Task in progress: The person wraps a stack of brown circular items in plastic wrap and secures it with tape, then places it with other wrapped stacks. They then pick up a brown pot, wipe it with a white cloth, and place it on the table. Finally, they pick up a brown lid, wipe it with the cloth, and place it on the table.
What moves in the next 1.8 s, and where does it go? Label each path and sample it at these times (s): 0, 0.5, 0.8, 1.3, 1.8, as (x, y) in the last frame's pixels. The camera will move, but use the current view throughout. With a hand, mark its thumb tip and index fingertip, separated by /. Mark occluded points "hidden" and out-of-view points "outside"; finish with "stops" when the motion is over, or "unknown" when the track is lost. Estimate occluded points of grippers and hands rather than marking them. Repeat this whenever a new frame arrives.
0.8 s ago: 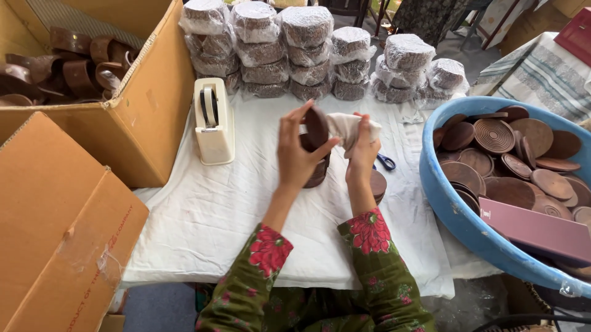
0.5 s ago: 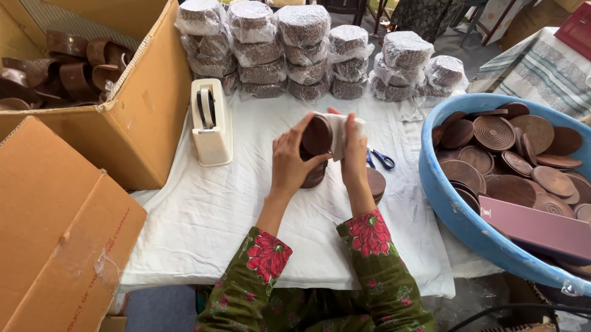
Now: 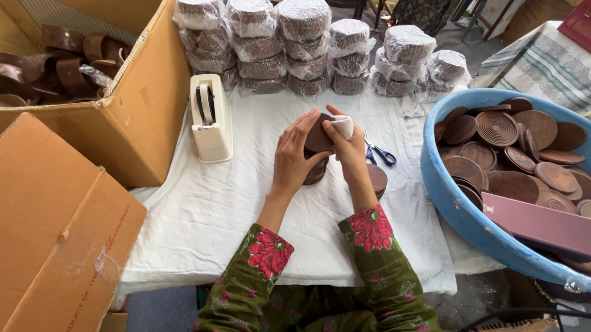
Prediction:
round brown wooden lid: (319, 134) (327, 132) (330, 126) (318, 127) (319, 133)
white wiping cloth: (343, 127) (350, 125) (352, 123) (316, 120) (297, 126)
right hand: (326, 124)/(328, 109) (341, 117)/(335, 120) (341, 116)/(345, 102) (330, 123)/(320, 102) (340, 122)/(319, 119)

